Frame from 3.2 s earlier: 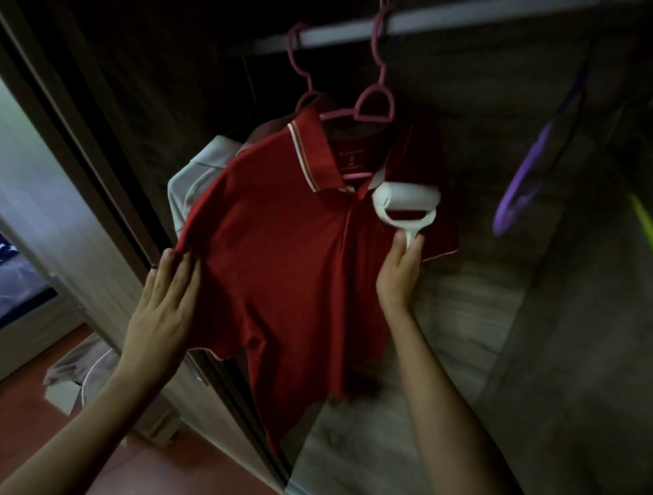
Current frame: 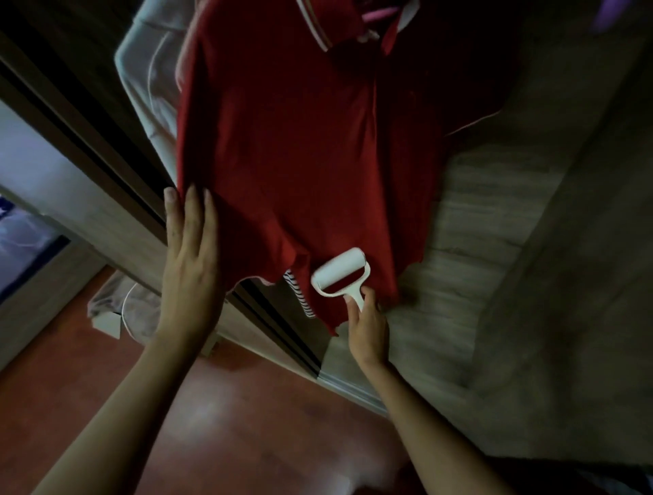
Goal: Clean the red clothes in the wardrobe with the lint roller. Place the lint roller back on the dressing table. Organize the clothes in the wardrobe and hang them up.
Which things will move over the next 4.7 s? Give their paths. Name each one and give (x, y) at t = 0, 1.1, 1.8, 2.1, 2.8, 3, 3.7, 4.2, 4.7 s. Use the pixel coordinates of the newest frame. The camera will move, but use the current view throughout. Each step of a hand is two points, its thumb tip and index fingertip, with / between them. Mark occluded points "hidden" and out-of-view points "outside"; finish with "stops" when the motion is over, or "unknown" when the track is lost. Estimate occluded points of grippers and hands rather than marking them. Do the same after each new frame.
white lint roller: (342, 276) outside hidden hidden hidden hidden hidden hidden hidden
red polo shirt with white trim: (311, 153) (390, 39) stops
left hand: (237, 258)/(194, 191) outside unknown
right hand: (348, 297)/(357, 290) outside unknown

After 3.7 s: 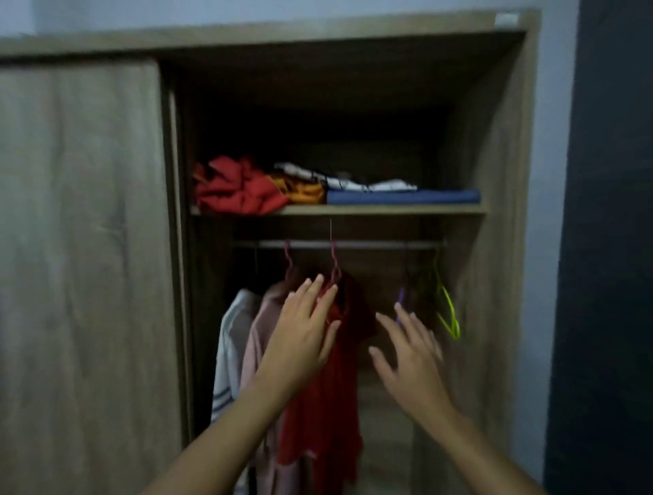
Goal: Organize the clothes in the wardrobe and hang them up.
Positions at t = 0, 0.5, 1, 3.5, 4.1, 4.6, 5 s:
folded black-and-white patterned garment: (347, 183) (347, 183) (347, 182) (397, 191) (404, 187) stops
red polo shirt with yellow trim: (237, 188) (237, 188) (237, 188) (237, 188) (247, 200) (244, 192) (232, 154)
orange T-shirt: (299, 191) (299, 191) (299, 191) (299, 191) (299, 191) (275, 197) (280, 197)
left hand: (337, 323)/(333, 292) (338, 187)/(350, 150) (329, 183)/(330, 176) (370, 183)/(359, 195) (272, 206)/(254, 162) (260, 204)/(248, 178) (241, 147)/(213, 120)
right hand: (372, 349)/(376, 319) (366, 189)/(365, 163) (381, 192)/(370, 177) unknown

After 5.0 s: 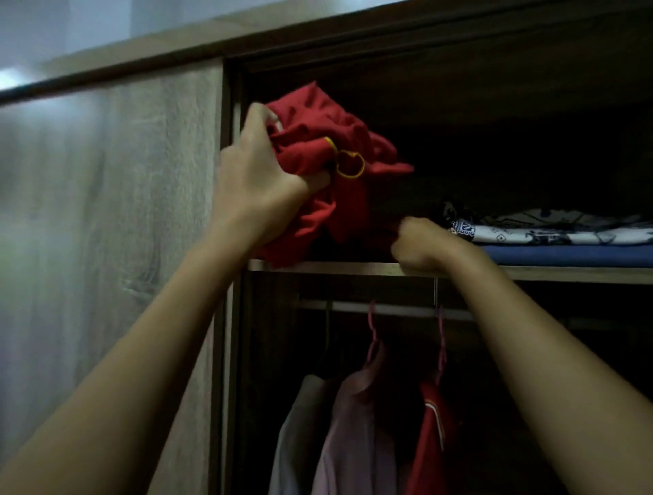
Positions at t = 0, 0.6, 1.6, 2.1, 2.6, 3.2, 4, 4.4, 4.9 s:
red polo shirt with yellow trim: (321, 173) outside outside outside outside outside outside outside outside
orange T-shirt: (378, 240) (393, 237) stops
left hand: (334, 162)/(292, 124) (471, 388)/(462, 371) outside outside outside outside outside outside outside/(395, 489)
right hand: (394, 239)/(385, 240) outside/(505, 417) outside outside outside outside outside outside (585, 479)/outside

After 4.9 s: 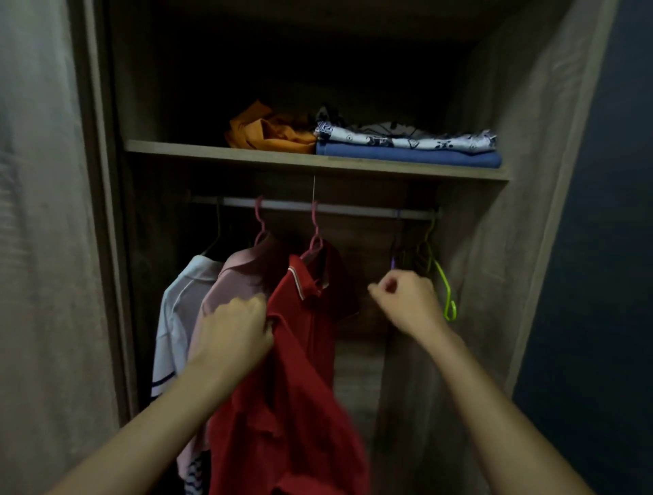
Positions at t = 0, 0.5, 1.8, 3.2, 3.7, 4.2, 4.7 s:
red polo shirt with yellow trim: (286, 424) (247, 377) (283, 476) (289, 469) (342, 373) (357, 329) (361, 332)
purple plastic hanger: (394, 259) (379, 263) (318, 336) (331, 337) (356, 249) (360, 215) (362, 218)
left hand: (273, 309)/(259, 307) (261, 314)/(265, 310) (294, 341)/(290, 342) (285, 382)/(280, 379) (302, 310)/(309, 278) (284, 287)/(283, 266) (303, 318)/(302, 285)
right hand: (371, 288)/(380, 299) (386, 238)/(401, 235) (347, 334)/(337, 356) (325, 316)/(329, 320) (344, 270)/(343, 259) (354, 229)/(361, 226) (363, 301)/(375, 255)

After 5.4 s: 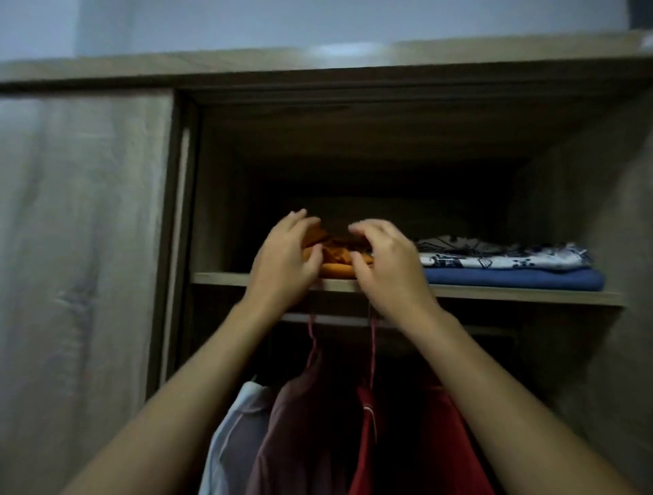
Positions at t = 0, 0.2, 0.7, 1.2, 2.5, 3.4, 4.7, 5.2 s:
orange T-shirt: (335, 255) (322, 251) (317, 254) (324, 265) outside outside outside outside
left hand: (322, 246)/(317, 214) (329, 253)/(308, 230) (307, 230)/(295, 235) (305, 258)/(300, 262) outside outside outside outside
right hand: (351, 251)/(348, 221) (334, 259)/(336, 242) (309, 269)/(321, 252) (316, 300)/(326, 287) outside outside outside outside

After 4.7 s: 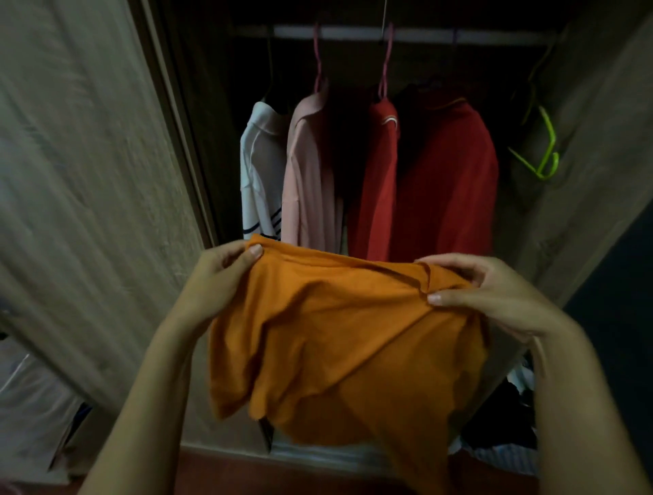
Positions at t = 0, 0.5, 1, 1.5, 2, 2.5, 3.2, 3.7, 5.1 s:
orange T-shirt: (352, 342) (320, 338) (302, 352) (364, 329) (355, 292) (423, 176) (398, 202) (340, 298) (295, 350)
lime green plastic hanger: (539, 143) (539, 143) (539, 143) (539, 143) (539, 143) (527, 141) (511, 139) (499, 287) (394, 214)
left hand: (261, 245)/(275, 249) (269, 208)/(289, 213) (328, 220)/(344, 224) (346, 314)/(329, 294) (341, 151)/(355, 162) (445, 68)/(459, 71) (388, 128)/(400, 130) (355, 201)/(362, 200) (315, 264)/(325, 265)
right hand: (430, 299)/(414, 267) (393, 299)/(386, 320) (330, 255)/(322, 216) (359, 190)/(362, 201) (467, 215)/(474, 195) (538, 76)/(547, 71) (535, 86)/(521, 89) (483, 220)/(478, 239) (431, 200)/(414, 206)

